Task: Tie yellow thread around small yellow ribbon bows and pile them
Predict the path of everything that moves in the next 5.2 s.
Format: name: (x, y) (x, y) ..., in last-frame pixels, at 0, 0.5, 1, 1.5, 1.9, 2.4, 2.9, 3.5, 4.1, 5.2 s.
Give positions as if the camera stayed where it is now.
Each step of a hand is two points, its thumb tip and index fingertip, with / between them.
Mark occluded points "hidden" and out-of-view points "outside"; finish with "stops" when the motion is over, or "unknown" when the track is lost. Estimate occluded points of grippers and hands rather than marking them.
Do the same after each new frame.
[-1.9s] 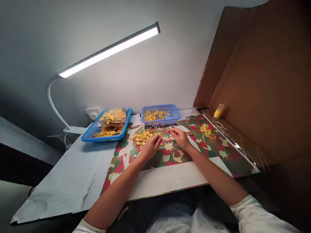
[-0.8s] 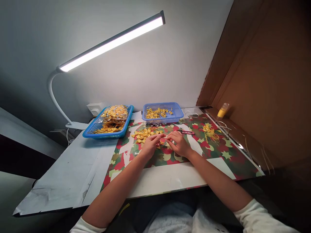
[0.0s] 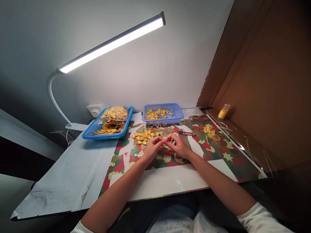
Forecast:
left hand: (166, 141)/(164, 144) (164, 141)/(162, 146) (163, 142)/(162, 146) (163, 140)/(162, 146) (164, 142)/(162, 147) (163, 136)/(158, 143) (164, 138)/(161, 145) (166, 138)/(162, 146) (164, 136)/(159, 144) (162, 136)/(155, 144)
right hand: (165, 142)/(166, 143) (166, 142)/(166, 143) (166, 142)/(166, 144) (165, 143)/(166, 144) (165, 143)/(165, 145) (168, 144)/(169, 146) (168, 140)/(167, 143) (167, 143)/(167, 146) (168, 143)/(169, 147) (174, 141)/(174, 145)

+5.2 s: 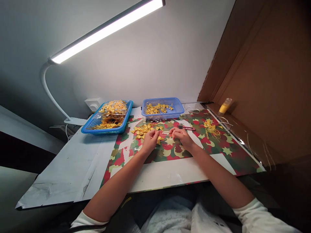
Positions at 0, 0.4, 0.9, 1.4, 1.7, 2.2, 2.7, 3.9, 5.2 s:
red thread snips: (187, 128) (187, 128) (187, 128) (187, 128) (187, 128) (185, 126) (177, 123) (186, 125) hidden
needle with yellow thread: (165, 133) (166, 133) (166, 132) (168, 133) (170, 131) (169, 134) (168, 131) (160, 129) (187, 128)
left hand: (162, 130)/(155, 138) (161, 130)/(155, 138) (162, 131)/(156, 139) (170, 137)/(173, 142) (168, 135)/(165, 142) (168, 135)/(167, 141) (164, 132)/(166, 136) (158, 127)/(158, 132) (198, 197)/(198, 204)
right hand: (173, 135)/(174, 139) (174, 135)/(174, 139) (175, 134)/(176, 138) (172, 138)/(170, 142) (178, 127)/(177, 126) (185, 127)/(186, 127) (177, 126)/(175, 128) (185, 126)/(185, 128) (185, 118)/(186, 126)

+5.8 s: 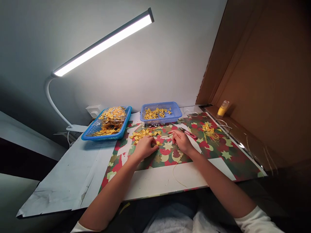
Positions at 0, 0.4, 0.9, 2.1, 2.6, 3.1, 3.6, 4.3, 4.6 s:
needle with yellow thread: (172, 134) (167, 138) (165, 140) stops
small yellow ribbon bow: (156, 145) (157, 143) (159, 141) (162, 141) stops
left hand: (157, 147)/(155, 146) (160, 146)/(157, 146) (161, 142)/(161, 137) (162, 144)/(163, 137) (161, 144)/(162, 137) (161, 145)/(162, 137) (162, 146)/(162, 138) stops
right hand: (172, 133)/(168, 135) (169, 136)/(171, 138) (167, 142)/(165, 144) (167, 144)/(164, 146) (167, 144)/(164, 145) (167, 144)/(164, 146) (165, 145)/(164, 146) (164, 144)/(164, 146) (165, 142)/(164, 139)

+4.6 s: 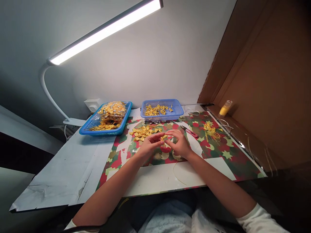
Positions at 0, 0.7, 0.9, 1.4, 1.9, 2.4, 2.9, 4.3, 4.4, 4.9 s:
needle with yellow thread: (165, 137) (165, 137) (169, 136) (223, 123) (210, 124) (195, 124) (174, 131) (168, 134) stops
small yellow ribbon bow: (164, 139) (165, 144) (166, 146) stops
left hand: (165, 142)/(164, 134) (168, 147)/(170, 141) (169, 150)/(170, 141) (166, 154)/(170, 146) (153, 136)/(156, 133) (147, 138)/(147, 135) (148, 136)/(149, 135) (166, 135)/(166, 134) (166, 135)/(165, 134) (167, 138)/(167, 137)
right hand: (166, 139)/(165, 136) (165, 139)/(165, 141) (170, 133)/(169, 135) (238, 114)/(245, 116) (221, 111)/(219, 116) (199, 118)/(201, 116) (174, 129)/(176, 132) (169, 135)/(167, 138) (168, 136)/(167, 139) (167, 137)/(168, 137)

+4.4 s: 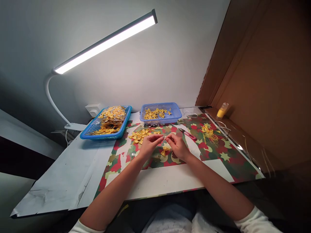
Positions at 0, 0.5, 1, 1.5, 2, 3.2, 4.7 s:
needle with yellow thread: (166, 137) (166, 137) (165, 137) (167, 138) (177, 130) (200, 77) (181, 95)
small yellow ribbon bow: (165, 150) (165, 150) (165, 150) (165, 150) (166, 149) (171, 150) (173, 149)
left hand: (165, 138)/(164, 137) (166, 141)/(165, 139) (164, 139)/(164, 140) (164, 140)/(164, 142) (166, 151)/(162, 150) (176, 157)/(174, 142) (173, 147)/(174, 149)
right hand: (166, 138)/(166, 141) (166, 140)/(167, 140) (164, 142)/(161, 143) (163, 146)/(163, 150) (182, 125)/(178, 130) (197, 78)/(195, 100) (178, 91)/(172, 87)

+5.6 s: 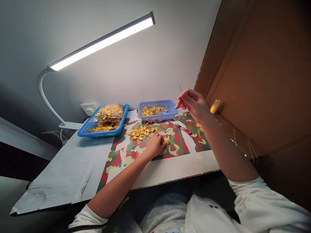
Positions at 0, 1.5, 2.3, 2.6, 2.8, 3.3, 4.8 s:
needle with yellow thread: (181, 91) (163, 132) stops
left hand: (165, 144)/(163, 143) (163, 137)/(163, 139) (163, 137)/(162, 139) (162, 137)/(162, 140) (162, 137)/(162, 140) (162, 139)/(163, 142) (163, 137)/(162, 139)
right hand: (182, 92)/(181, 100) (167, 138)/(171, 142) (167, 138)/(170, 142) (167, 138)/(170, 142) (167, 138)/(170, 142) (165, 138)/(170, 142) (167, 131)/(166, 133)

